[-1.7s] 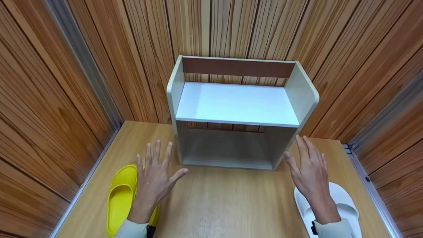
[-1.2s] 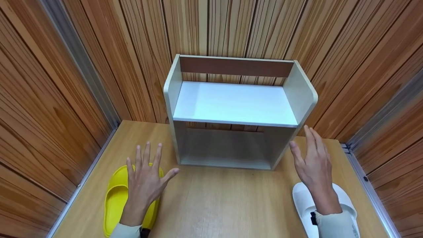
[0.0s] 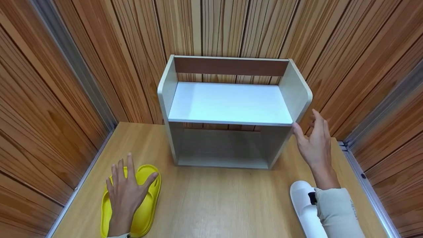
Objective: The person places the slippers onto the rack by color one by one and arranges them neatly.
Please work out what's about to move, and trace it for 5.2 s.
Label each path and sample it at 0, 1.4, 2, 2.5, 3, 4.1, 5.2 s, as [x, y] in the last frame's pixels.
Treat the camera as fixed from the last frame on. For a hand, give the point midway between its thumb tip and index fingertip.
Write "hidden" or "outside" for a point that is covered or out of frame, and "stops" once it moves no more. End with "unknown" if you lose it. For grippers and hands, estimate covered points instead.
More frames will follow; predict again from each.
yellow slipper: [114, 202] [114, 202] [116, 201] [116, 200] [115, 199] [127, 178] [154, 169]
left hand: [145, 163] [127, 173] [126, 177] [123, 184] [120, 183] [131, 165] [160, 157]
right hand: [307, 118] [297, 112] stops

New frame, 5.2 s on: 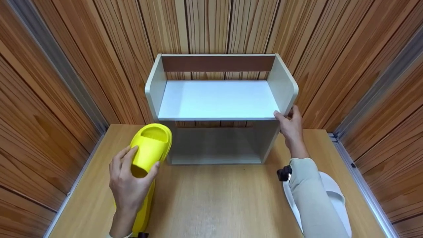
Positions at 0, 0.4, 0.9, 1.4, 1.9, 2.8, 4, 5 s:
yellow slipper: [143, 168] [157, 156] [171, 139] [182, 123] [194, 108] [201, 101] stops
left hand: [150, 156] [165, 144] [177, 126] [189, 108] [203, 87] [205, 77] [209, 80] [214, 80]

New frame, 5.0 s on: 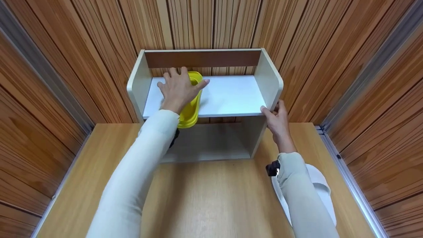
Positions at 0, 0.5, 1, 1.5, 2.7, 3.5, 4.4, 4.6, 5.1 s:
yellow slipper: [127, 202] [127, 202] [127, 202] [127, 202] [127, 202] [126, 200] [124, 193] [122, 190] [124, 182]
left hand: [200, 76] [191, 85] [162, 99] [131, 124] [131, 175] [132, 186] [127, 179] [125, 176] [127, 169]

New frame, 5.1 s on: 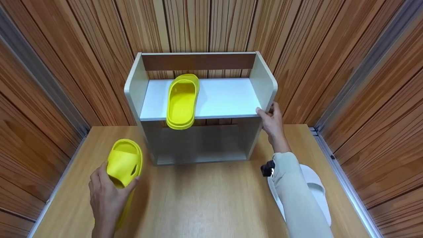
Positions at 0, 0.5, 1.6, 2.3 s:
yellow slipper: [122, 182] [133, 173] [177, 136] [198, 113]
left hand: [124, 171] [136, 166] [180, 128] [205, 102]

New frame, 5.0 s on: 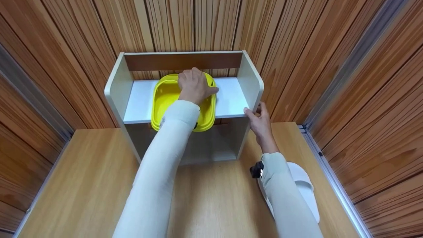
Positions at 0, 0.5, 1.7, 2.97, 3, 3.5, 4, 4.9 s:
left hand: [210, 86] [208, 86] [215, 82] [122, 111] [122, 112] [128, 115] stops
right hand: [253, 105] [253, 106] [266, 104] [324, 151] [325, 153] [315, 171] [306, 178] [306, 177]

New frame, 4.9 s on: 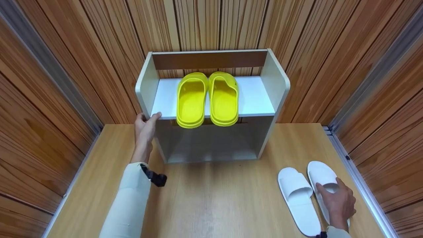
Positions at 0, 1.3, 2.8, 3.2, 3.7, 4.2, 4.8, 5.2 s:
white slipper: [328, 193] [315, 185] [261, 184] [249, 176] [239, 164] [232, 162] [234, 156] [234, 153]
right hand: [332, 181] [322, 175] [267, 172] [254, 166] [244, 153] [235, 152] [237, 147] [235, 146]

